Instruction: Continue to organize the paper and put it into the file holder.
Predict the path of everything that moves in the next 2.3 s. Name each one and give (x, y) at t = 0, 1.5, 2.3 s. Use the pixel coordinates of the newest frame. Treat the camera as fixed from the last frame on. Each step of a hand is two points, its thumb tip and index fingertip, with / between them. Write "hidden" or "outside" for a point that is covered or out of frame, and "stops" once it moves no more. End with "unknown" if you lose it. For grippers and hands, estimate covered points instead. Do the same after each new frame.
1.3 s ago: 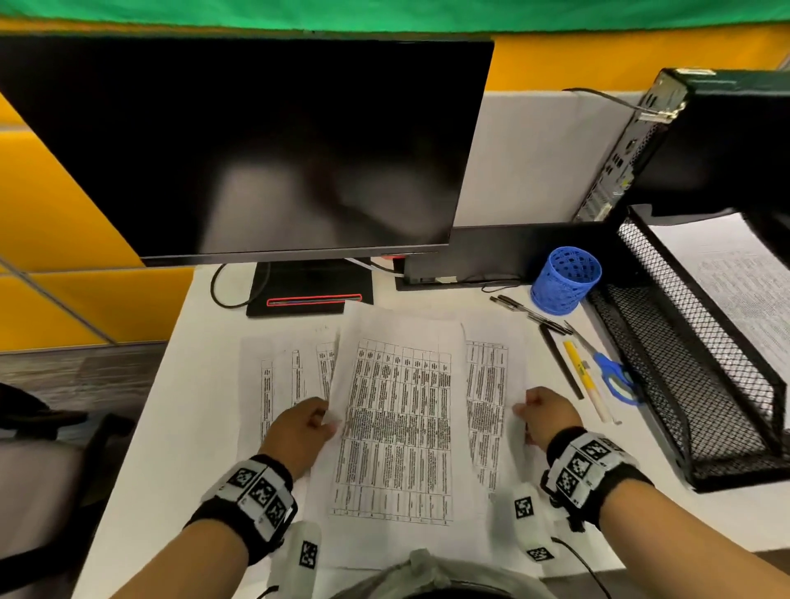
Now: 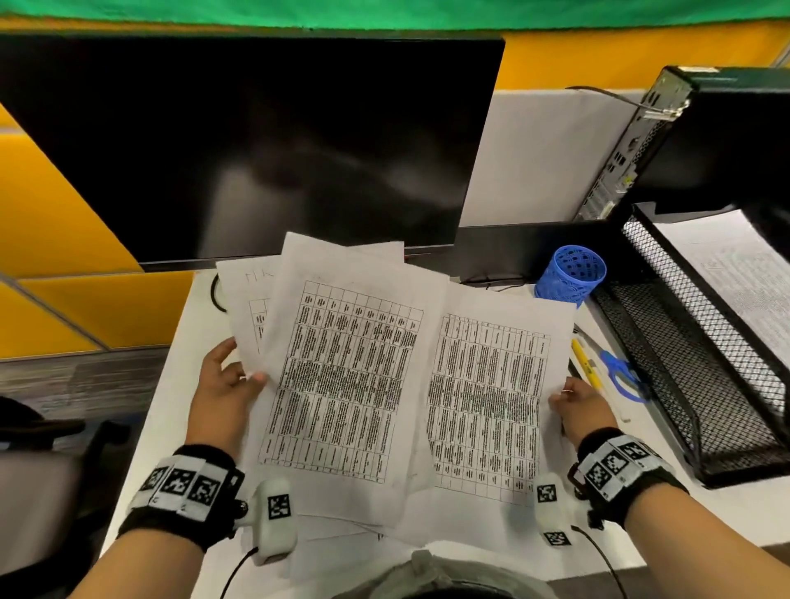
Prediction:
stack of printed sheets: (401, 389) (411, 328) (431, 343)
left hand: (261, 377)/(242, 341) (326, 335)/(316, 287) (370, 340)/(351, 293)
right hand: (557, 397)/(553, 390) (466, 331)/(470, 301) (463, 367)/(481, 325)

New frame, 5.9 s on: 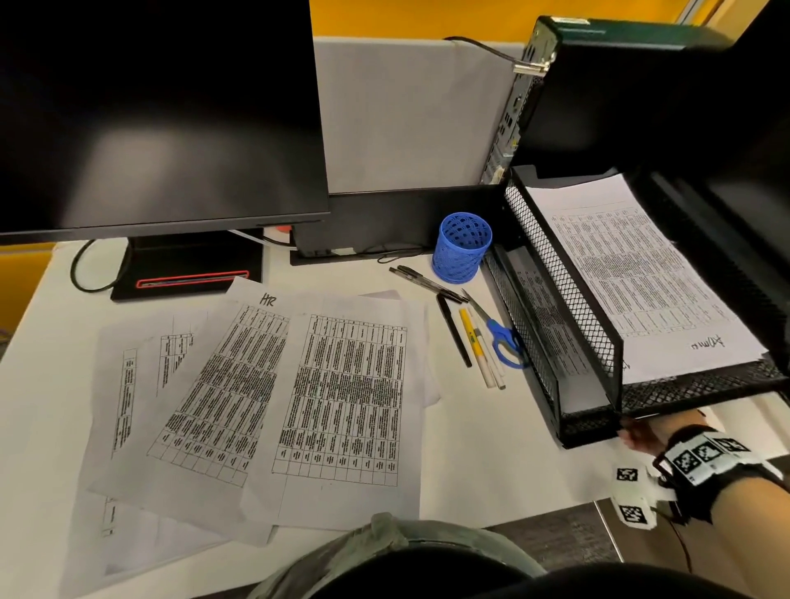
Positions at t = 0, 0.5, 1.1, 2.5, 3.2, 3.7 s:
stack of printed sheets marked HR: (296, 401) (296, 401) (294, 403) (243, 305) (185, 287) (168, 299)

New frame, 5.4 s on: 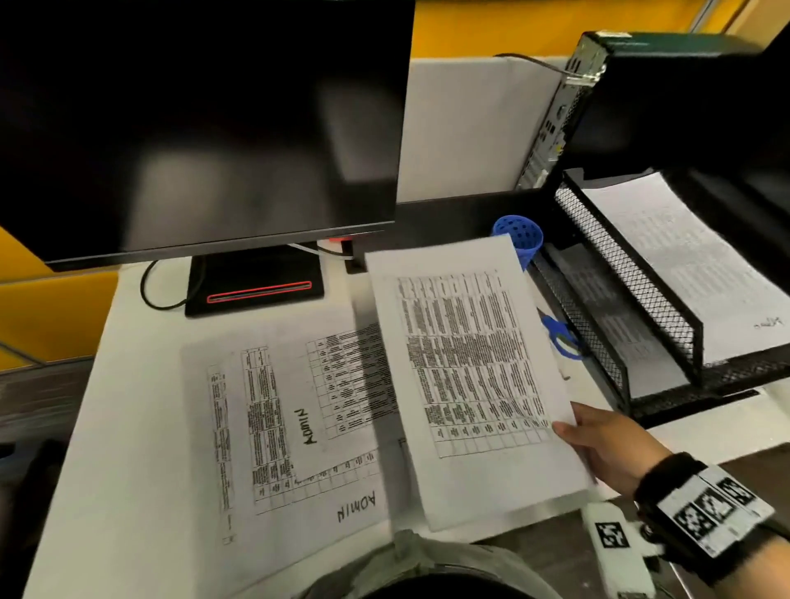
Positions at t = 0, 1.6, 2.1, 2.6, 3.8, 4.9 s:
stack of printed sheets marked ADMIN: (302, 426) (302, 426) (302, 426) (302, 426) (337, 393) (328, 432)

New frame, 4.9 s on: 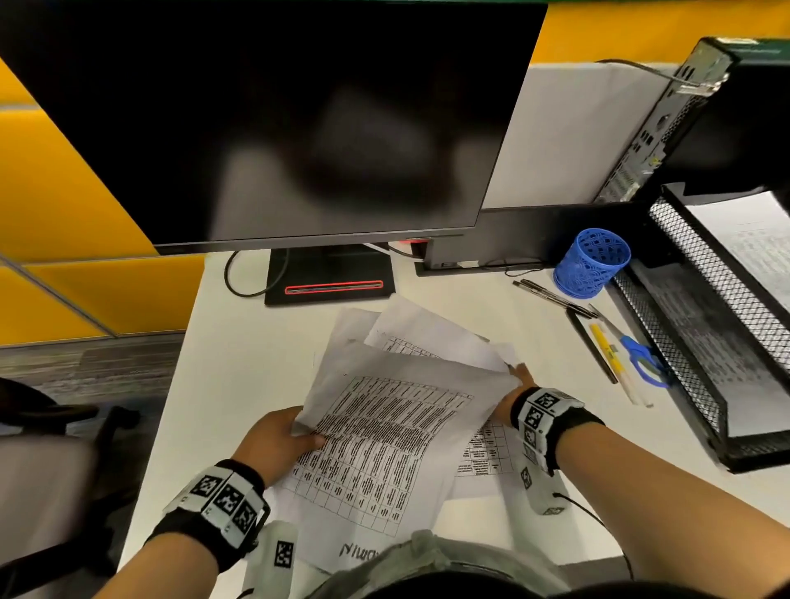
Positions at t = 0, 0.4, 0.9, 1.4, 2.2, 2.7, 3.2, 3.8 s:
stack of printed sheets marked ADMIN: (395, 432) (399, 437) (382, 367) (400, 349) (421, 322) (427, 302) (415, 304) (488, 364)
left hand: (325, 438)/(324, 433) (326, 437)/(319, 437) (298, 383)/(297, 373) (347, 364)/(341, 349) (340, 331)/(326, 292) (354, 309)/(339, 278) (349, 325)/(353, 304) (392, 389)/(407, 395)
right hand: (469, 396)/(488, 374) (485, 373)/(500, 346) (509, 361)/(516, 340) (477, 379)/(468, 355) (498, 319)/(502, 281) (492, 312)/(503, 270) (496, 330)/(485, 304) (589, 398)/(571, 391)

